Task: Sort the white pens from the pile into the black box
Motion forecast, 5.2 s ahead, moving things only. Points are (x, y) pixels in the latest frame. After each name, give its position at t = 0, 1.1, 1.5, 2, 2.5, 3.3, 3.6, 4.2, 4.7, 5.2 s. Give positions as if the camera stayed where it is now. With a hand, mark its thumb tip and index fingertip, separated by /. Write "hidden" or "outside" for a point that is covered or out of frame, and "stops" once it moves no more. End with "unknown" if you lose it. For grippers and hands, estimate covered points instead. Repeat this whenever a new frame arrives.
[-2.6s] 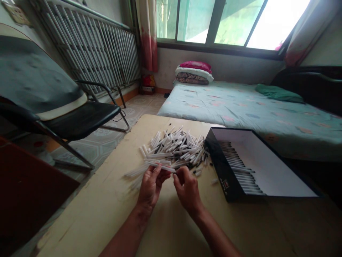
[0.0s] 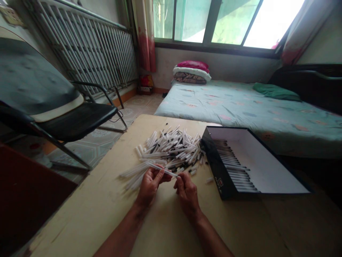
white pen: (162, 170) (162, 170) (162, 170) (163, 170) (166, 173) (186, 165) (181, 168) (190, 166) (191, 166) (170, 177)
left hand: (165, 170)/(162, 169) (165, 170)/(162, 168) (165, 170)/(162, 169) (165, 171)/(162, 169) (170, 175)/(168, 172) (169, 172)/(171, 172) (169, 167)/(168, 166) (175, 174)/(178, 172) (181, 170)/(183, 170) (159, 164)/(159, 158)
right hand: (179, 178)/(177, 182) (179, 178)/(176, 180) (178, 178)/(176, 181) (179, 178)/(176, 183) (176, 181)/(174, 174) (187, 174)/(184, 173) (184, 177)/(182, 178) (191, 174)/(189, 174) (193, 174)/(190, 175) (174, 186)/(171, 186)

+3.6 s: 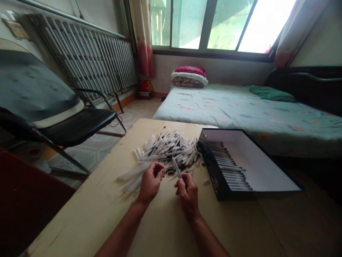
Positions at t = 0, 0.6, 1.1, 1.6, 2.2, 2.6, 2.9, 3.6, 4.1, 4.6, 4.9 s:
white pen: (178, 170) (186, 168) (188, 167) (167, 178) (163, 176) (164, 177) (164, 178) (164, 179) (223, 145) (229, 164) (235, 169)
left hand: (166, 169)/(165, 168) (172, 176)/(175, 174) (178, 172)/(180, 172) (156, 166)/(156, 160) (156, 166)/(154, 163) (157, 166)/(155, 166) (159, 167)/(160, 167) (160, 169)/(161, 168) (150, 168)/(149, 163) stops
right hand: (181, 178)/(178, 179) (187, 175)/(185, 175) (189, 175)/(186, 176) (171, 187)/(168, 187) (169, 188)/(167, 190) (169, 187)/(167, 190) (169, 187)/(166, 191) (168, 183)/(164, 194) (228, 160)/(225, 159) (234, 170)/(231, 171) (245, 167)/(241, 167)

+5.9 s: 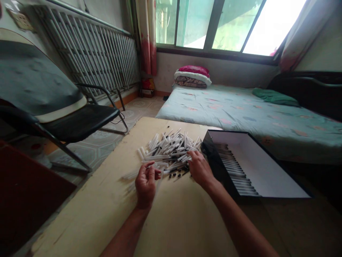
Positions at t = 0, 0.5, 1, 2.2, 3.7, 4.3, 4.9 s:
white pen: hidden (159, 170) (166, 170) (164, 164) (161, 165) stops
thin pen refill: hidden hidden (186, 164) (205, 168) hidden hidden hidden
left hand: (154, 167)/(154, 163) (162, 171)/(164, 166) (169, 172)/(170, 169) (166, 162)/(166, 163) (162, 165)/(163, 164) (165, 165)/(164, 165) (166, 166)/(165, 166)
right hand: (191, 159)/(187, 155) (192, 157)/(189, 158) (181, 165)/(178, 160) (193, 168)/(193, 168) (182, 176)/(179, 174) stops

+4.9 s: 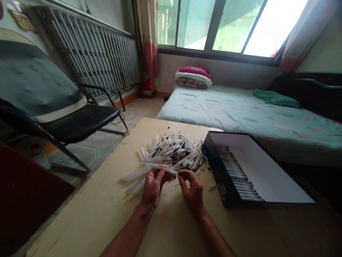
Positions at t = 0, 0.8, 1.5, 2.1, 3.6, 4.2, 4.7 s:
white pen: (162, 168) (163, 169) (164, 170) (165, 170) (167, 170) (216, 165) (212, 162)
left hand: (166, 168)/(165, 168) (167, 169)/(166, 168) (168, 170)/(167, 169) (168, 170)/(167, 169) (169, 171)/(168, 169) (185, 184)/(190, 182) (192, 163)/(194, 165)
right hand: (181, 177)/(180, 174) (181, 177)/(180, 176) (182, 177)/(179, 180) (182, 177)/(180, 184) (181, 178)/(178, 179) (212, 173)/(208, 171) (209, 171)/(206, 171)

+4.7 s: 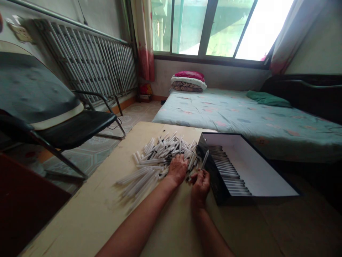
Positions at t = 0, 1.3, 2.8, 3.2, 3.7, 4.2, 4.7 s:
white pen: (204, 162) (162, 174) (160, 175) (214, 148) (233, 174) hidden hidden
left hand: (186, 164)/(188, 166) (154, 169)/(155, 166) (152, 168)/(156, 165) (149, 168)/(153, 166) (148, 168)/(151, 167) (147, 168)/(150, 166) (145, 168)/(148, 166)
right hand: (201, 171)/(199, 171) (172, 184)/(170, 185) (167, 179)/(164, 188) (219, 159)/(216, 156) (241, 177)/(236, 179) (219, 162)/(217, 162) (188, 170)/(186, 171)

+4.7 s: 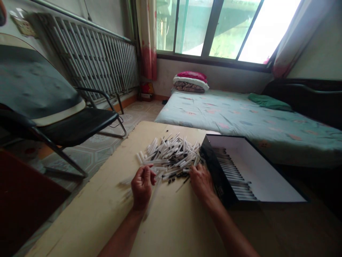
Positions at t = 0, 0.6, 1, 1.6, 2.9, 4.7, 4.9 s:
white pen barrel: (155, 169) (164, 173) (158, 173) (157, 172) stops
left hand: (150, 168)/(153, 166) (164, 171)/(169, 172) (159, 168)/(160, 169) (158, 167)/(159, 168) (156, 167)/(158, 167) (156, 167)/(158, 168) (153, 166)/(156, 166)
right hand: (192, 172)/(190, 172) (174, 190)/(172, 188) (191, 157)/(199, 153) (188, 156)/(194, 156) (193, 159)/(201, 154) (195, 167)/(196, 167) (192, 168)/(193, 169)

